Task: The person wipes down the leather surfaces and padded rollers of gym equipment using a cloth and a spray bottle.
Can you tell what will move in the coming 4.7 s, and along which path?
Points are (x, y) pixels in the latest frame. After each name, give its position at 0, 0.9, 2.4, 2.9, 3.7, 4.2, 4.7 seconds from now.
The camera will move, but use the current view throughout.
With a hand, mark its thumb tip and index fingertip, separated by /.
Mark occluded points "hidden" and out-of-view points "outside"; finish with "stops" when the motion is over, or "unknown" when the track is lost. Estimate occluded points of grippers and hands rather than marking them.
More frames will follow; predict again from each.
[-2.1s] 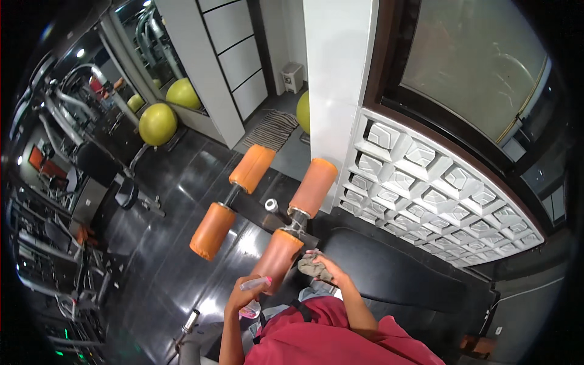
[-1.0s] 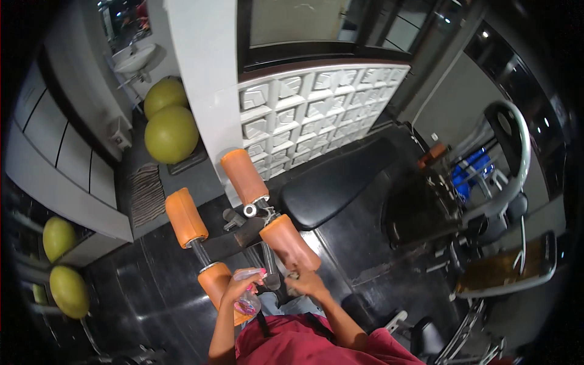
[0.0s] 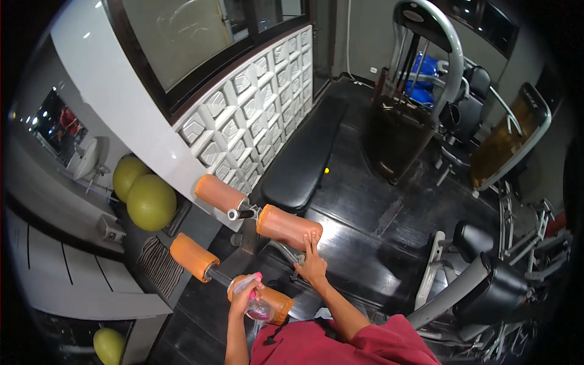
clear spray bottle with pink nozzle: (256, 300) (263, 234) (267, 236) stops
gray-beige cleaning cloth: (299, 266) (288, 269) (326, 226) (298, 217) (302, 218) (275, 213) (303, 222)
left hand: (259, 278)/(261, 280) (300, 215)/(291, 225) (279, 228)/(276, 230) (277, 230)/(274, 232) (276, 232)/(273, 233) stops
right hand: (296, 265)/(308, 235) (286, 270)/(308, 245) (321, 227)/(334, 220) (293, 219)/(302, 213) (294, 223)/(304, 215) (269, 216)/(278, 208) (294, 227)/(302, 217)

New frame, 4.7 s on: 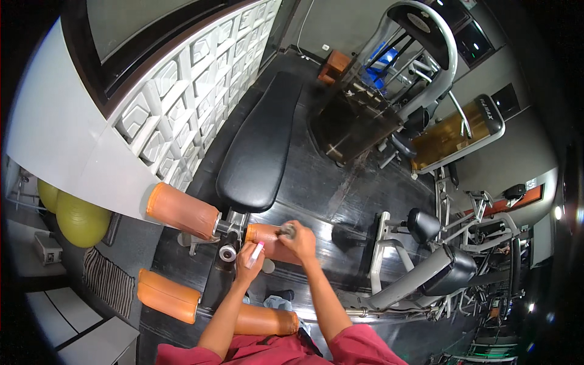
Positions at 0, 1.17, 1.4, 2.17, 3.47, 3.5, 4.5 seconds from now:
clear spray bottle with pink nozzle: (253, 258) (249, 258) (251, 259) (242, 281) (243, 268) (246, 269) (241, 274)
gray-beige cleaning cloth: (287, 232) (318, 244) (311, 244) (305, 242) (283, 238) (294, 240) (305, 247)
left hand: (260, 251)/(260, 250) (258, 251)/(260, 249) (259, 252)/(261, 251) (244, 263)/(239, 254) (252, 255)/(246, 238) (252, 256)/(246, 240) (250, 259)/(248, 248)
right hand: (279, 238)/(285, 226) (310, 245)/(318, 238) (304, 245)/(313, 238) (295, 245)/(304, 235) (282, 245)/(283, 231) (290, 246)/(292, 233) (303, 252)/(304, 246)

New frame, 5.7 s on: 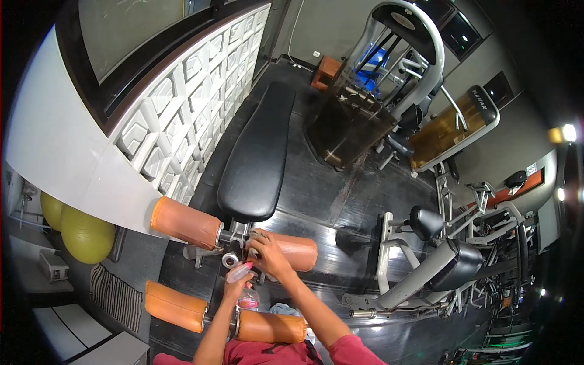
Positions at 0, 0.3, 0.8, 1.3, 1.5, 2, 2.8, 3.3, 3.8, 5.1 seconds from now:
clear spray bottle with pink nozzle: (245, 287) (248, 287) (247, 287) (243, 286) (239, 289) (230, 303) (253, 293) (260, 220) (240, 224) (242, 230)
gray-beige cleaning cloth: (255, 246) (291, 247) (277, 253) (266, 250) (287, 256) (298, 279) (292, 296) (278, 306) (308, 268) (303, 263)
left hand: (253, 276)/(247, 262) (254, 275)/(249, 260) (252, 275)/(247, 258) (249, 272)/(245, 256) (245, 276)/(243, 260) (238, 288)/(238, 284) (271, 288)/(268, 284) (291, 235)/(287, 229) (264, 245)/(267, 237) (266, 239)/(266, 233)
right hand: (255, 259)/(251, 246) (290, 256)/(283, 245) (281, 263)/(274, 251) (264, 261)/(262, 248) (288, 266)/(285, 254) (299, 280)/(304, 271) (301, 292)/(295, 285) (285, 305)/(288, 293) (305, 267)/(315, 260) (297, 266)/(302, 256)

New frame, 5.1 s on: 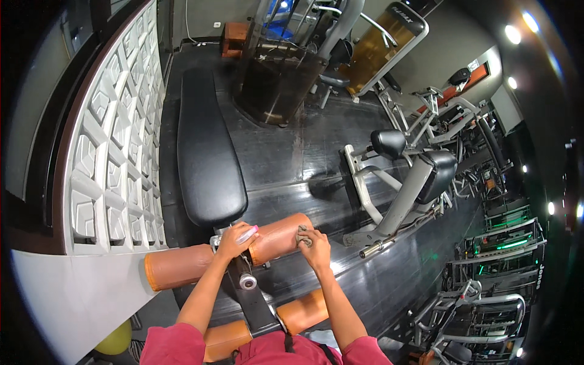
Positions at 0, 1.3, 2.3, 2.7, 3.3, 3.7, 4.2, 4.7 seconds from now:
gray-beige cleaning cloth: (303, 238) (280, 244) (279, 246) (290, 239) (278, 242) (275, 253) (254, 258) (306, 237)
left hand: (258, 236)/(255, 229) (257, 237)/(252, 230) (257, 237)/(250, 230) (256, 233)/(251, 228) (259, 237)/(250, 231) (257, 235)/(250, 229) (255, 238)/(254, 233) (259, 253)/(253, 237)
right hand: (299, 244)/(298, 233) (273, 253)/(272, 244) (281, 253)/(280, 244) (284, 245)/(285, 237) (274, 250)/(273, 242) (276, 261)/(274, 254) (256, 263)/(254, 254) (299, 242)/(301, 235)

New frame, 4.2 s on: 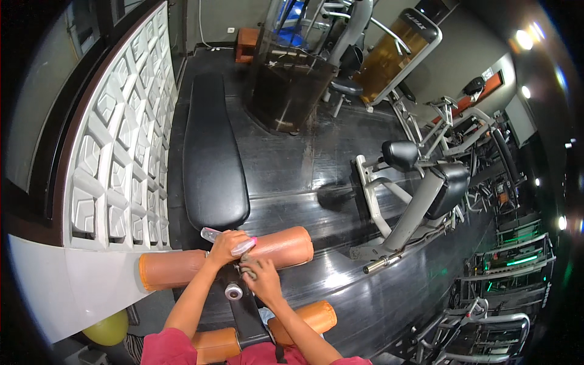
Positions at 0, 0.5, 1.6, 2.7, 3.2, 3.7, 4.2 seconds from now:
gray-beige cleaning cloth: (247, 268) (304, 250) (259, 262) (298, 244) (284, 253) (287, 269) (290, 248)
left hand: (251, 248)/(249, 242) (253, 263)/(249, 246) (249, 250)/(251, 237) (248, 248)/(251, 239) (254, 258)/(246, 249) (252, 265)/(242, 251) (248, 250)/(249, 242)
right hand: (249, 273)/(248, 263) (296, 255)/(298, 248) (261, 269)/(259, 260) (293, 251)/(292, 243) (283, 261)/(281, 252) (286, 271)/(291, 257) (288, 253)/(290, 243)

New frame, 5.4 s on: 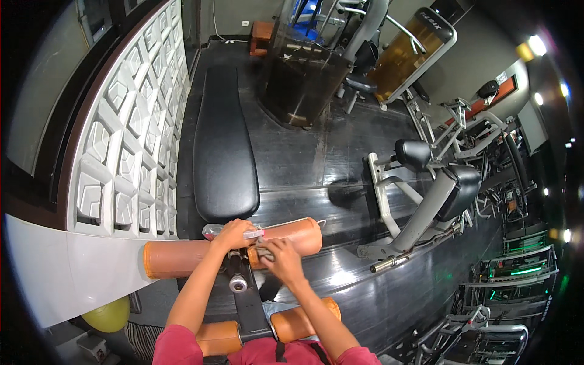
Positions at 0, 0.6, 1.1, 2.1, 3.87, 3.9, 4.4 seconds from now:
clear spray bottle with pink nozzle: (229, 234) (232, 233) (231, 233) (224, 234) (238, 238) (240, 238) (237, 232)
gray-beige cleaning cloth: (264, 250) (260, 248) (293, 242) (274, 255) (272, 267) (264, 270) (295, 264)
left hand: (257, 242)/(258, 233) (259, 235)/(258, 228) (266, 252)/(257, 238) (259, 244)/(255, 233) (269, 248)/(267, 232) stops
right hand: (266, 257)/(265, 244) (261, 256)/(262, 244) (288, 246)/(291, 236) (274, 262)/(277, 251) (285, 261)/(289, 259) (274, 263)/(279, 261) (303, 257)/(303, 253)

